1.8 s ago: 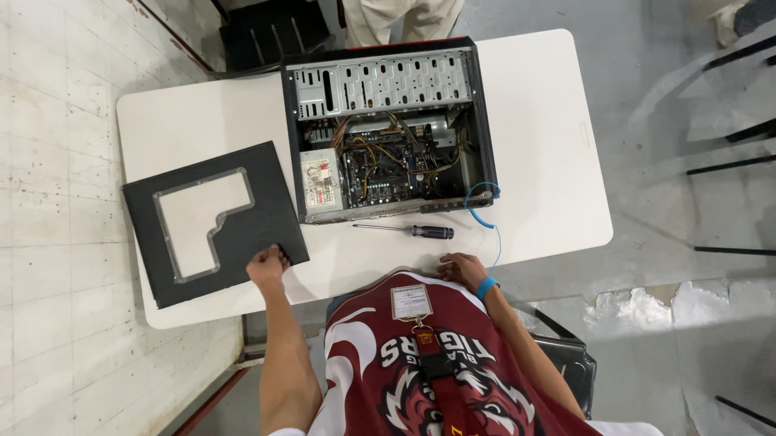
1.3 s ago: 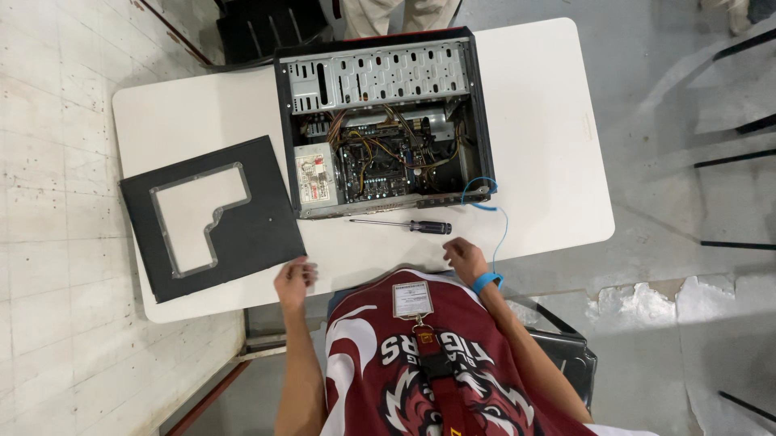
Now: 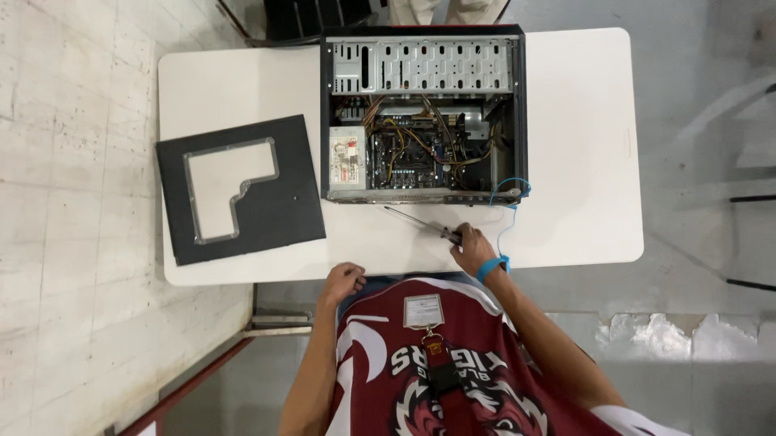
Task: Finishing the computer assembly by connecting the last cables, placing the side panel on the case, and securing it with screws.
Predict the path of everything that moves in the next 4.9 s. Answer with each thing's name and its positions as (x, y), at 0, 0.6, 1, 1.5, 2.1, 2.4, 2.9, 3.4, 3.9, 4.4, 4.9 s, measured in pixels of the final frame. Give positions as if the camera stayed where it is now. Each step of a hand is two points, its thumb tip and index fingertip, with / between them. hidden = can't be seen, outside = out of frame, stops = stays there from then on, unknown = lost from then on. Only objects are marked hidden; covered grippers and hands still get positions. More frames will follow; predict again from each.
long screwdriver with dark handle: (433, 228) (400, 250) (394, 254) (388, 258) (382, 259) (381, 263) (384, 263) (386, 268) (390, 270) (362, 259) (357, 257)
left hand: (360, 270)/(366, 272) (381, 218)/(388, 217) (380, 214)/(387, 214) (377, 214)/(383, 214) (377, 214)/(380, 213) (373, 214)/(381, 212) (374, 210)/(383, 209) (366, 206)/(371, 207) (308, 214)/(307, 215) (343, 220)/(352, 218) (343, 216)/(351, 217)
right hand: (455, 247)/(458, 235) (407, 272)/(412, 271) (399, 271)/(400, 276) (396, 278)/(389, 278) (378, 285)/(389, 279) (385, 277)/(383, 270) (391, 275)/(391, 265) (394, 282)/(393, 273) (391, 283)/(393, 279) (373, 276)/(367, 269) (360, 272)/(356, 265)

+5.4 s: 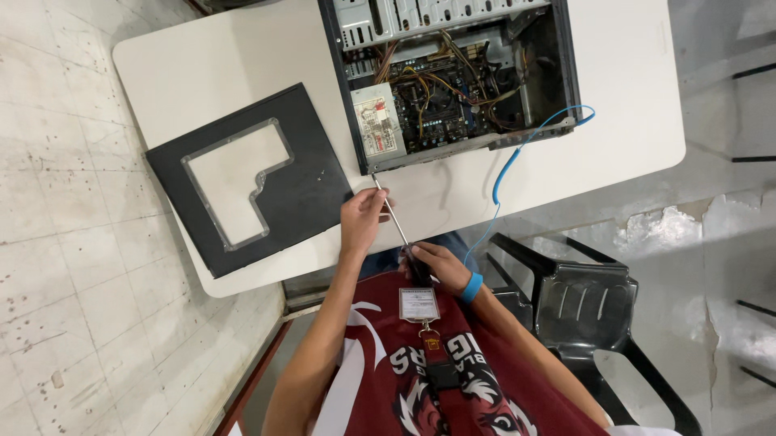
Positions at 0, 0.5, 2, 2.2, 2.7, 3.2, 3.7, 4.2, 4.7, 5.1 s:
long screwdriver with dark handle: (403, 235) (401, 238) (396, 240) (387, 245) stops
left hand: (383, 194)/(388, 192) (384, 195)/(387, 193) (382, 197)/(391, 196) (378, 197)/(388, 197) (381, 199)/(383, 195) (386, 210)/(384, 207) (388, 209)/(396, 205) (391, 208)/(401, 207) (387, 201)/(402, 199) (371, 135)/(353, 122)
right hand: (407, 249)/(396, 249) (412, 244)/(401, 258) (407, 262)/(394, 266) (389, 269)/(385, 274) (386, 266)/(389, 271) (397, 261)/(386, 263) (394, 258)/(387, 264) (398, 262)/(402, 260) (380, 265)/(391, 263) (397, 258)/(387, 258)

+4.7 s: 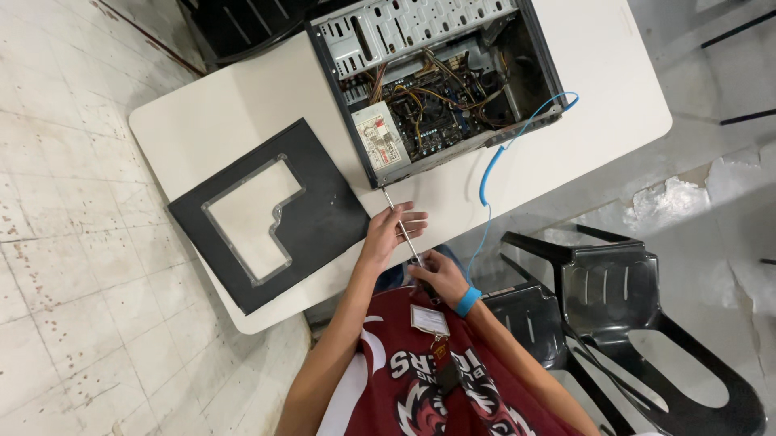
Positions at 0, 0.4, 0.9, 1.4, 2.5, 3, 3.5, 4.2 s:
left hand: (399, 206)/(412, 203) (373, 149)/(354, 141) (369, 177)/(368, 181) (409, 228)/(410, 234) (408, 232)/(408, 224) (407, 232)/(411, 226) (407, 225)/(416, 222) (408, 219)/(409, 212)
right hand: (403, 270)/(413, 266) (418, 259)/(408, 261) (410, 261)/(416, 262) (425, 260)/(414, 261) (417, 267)/(410, 267) (417, 262)/(412, 264) (418, 256)/(406, 255) (408, 270)/(416, 254)

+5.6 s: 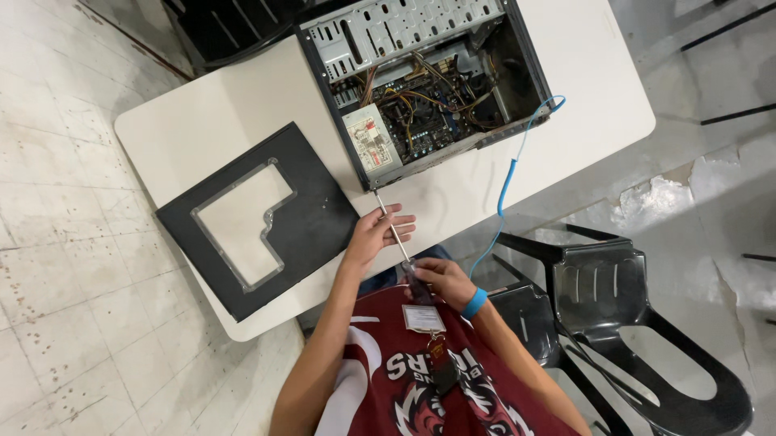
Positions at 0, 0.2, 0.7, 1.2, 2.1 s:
left hand: (392, 214)/(400, 208) (393, 211)/(390, 204) (384, 201)/(383, 200) (381, 199)/(377, 197) (383, 195)/(382, 192)

